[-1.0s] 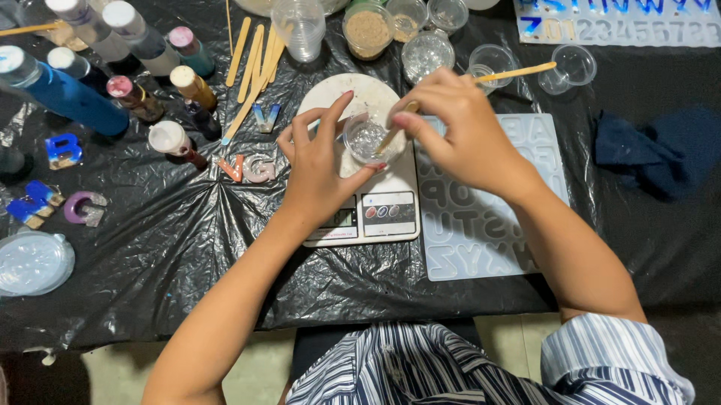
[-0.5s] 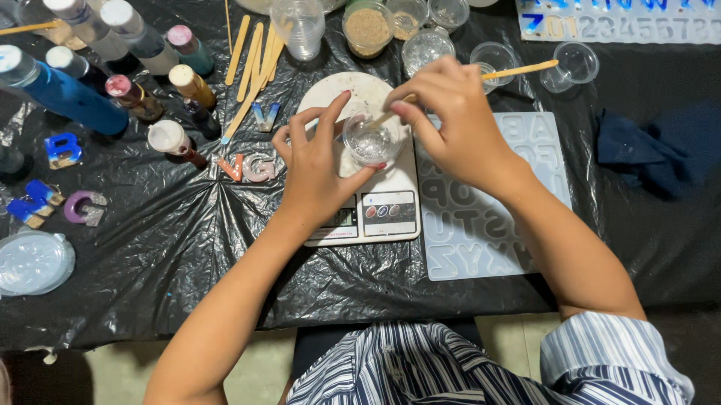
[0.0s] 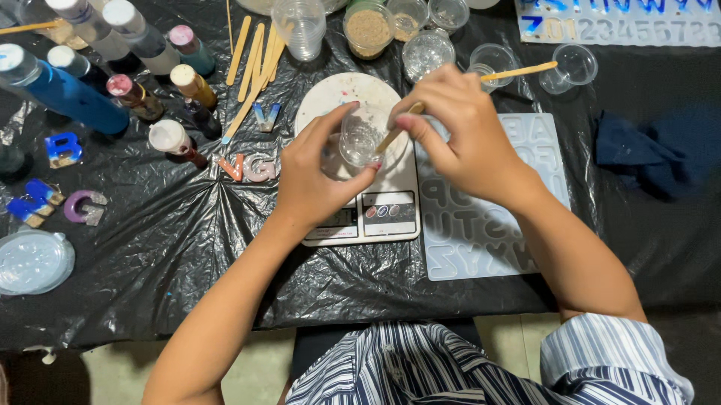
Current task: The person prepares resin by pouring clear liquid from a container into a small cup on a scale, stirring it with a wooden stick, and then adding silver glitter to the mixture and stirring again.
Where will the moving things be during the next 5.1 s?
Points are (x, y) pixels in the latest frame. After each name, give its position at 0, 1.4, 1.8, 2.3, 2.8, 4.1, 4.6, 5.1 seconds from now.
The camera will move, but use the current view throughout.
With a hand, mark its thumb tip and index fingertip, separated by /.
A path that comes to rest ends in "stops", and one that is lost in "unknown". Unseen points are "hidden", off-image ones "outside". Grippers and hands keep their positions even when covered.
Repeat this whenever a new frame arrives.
small clear plastic cup: (366, 141) (371, 144) (372, 149) (377, 151) (350, 133) (369, 136) (351, 128) (369, 135)
wooden stirring stick: (398, 129) (404, 129) (396, 138) (396, 122) (403, 118) (403, 108) (394, 118) (406, 112)
left hand: (371, 165)/(357, 105) (365, 171)/(364, 110) (374, 174)/(366, 110) (379, 177)/(375, 120) (367, 153)/(336, 110) (383, 162)/(359, 100) (365, 154)/(339, 96) (374, 164)/(359, 102)
right hand: (399, 117)/(397, 127) (401, 118)/(401, 133) (396, 130)/(389, 142) (399, 116)/(392, 121) (410, 99)/(398, 116) (408, 95)/(400, 107) (400, 101)/(388, 112) (409, 104)/(404, 111)

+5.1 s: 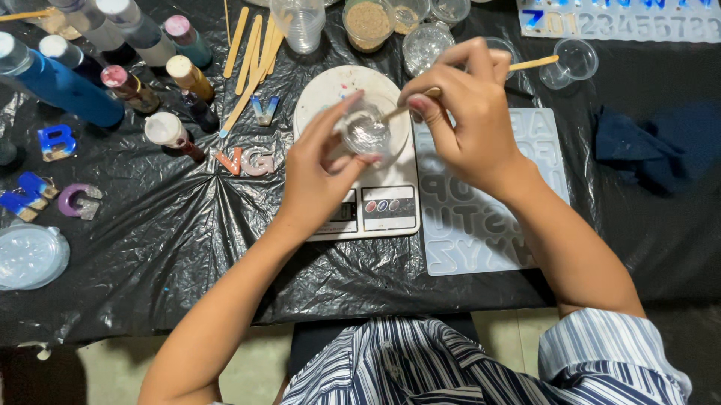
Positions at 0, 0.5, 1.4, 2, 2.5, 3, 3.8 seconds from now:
small clear plastic cup: (370, 128) (379, 136) (389, 137) (382, 139) (376, 133) (372, 129) (342, 112)
wooden stirring stick: (408, 105) (389, 113) (397, 114) (396, 129) (410, 105) (396, 122) (391, 111)
left hand: (374, 158)/(359, 95) (380, 170)/(363, 98) (386, 171)/(372, 108) (388, 172)/(372, 108) (377, 164)/(363, 98) (376, 162)/(359, 95) (359, 136)/(323, 87)
right hand: (411, 96)/(405, 104) (400, 105)/(390, 109) (402, 108)/(392, 111) (401, 117)/(389, 127) (417, 96)/(407, 105) (402, 111)/(388, 120) (404, 92)/(385, 104)

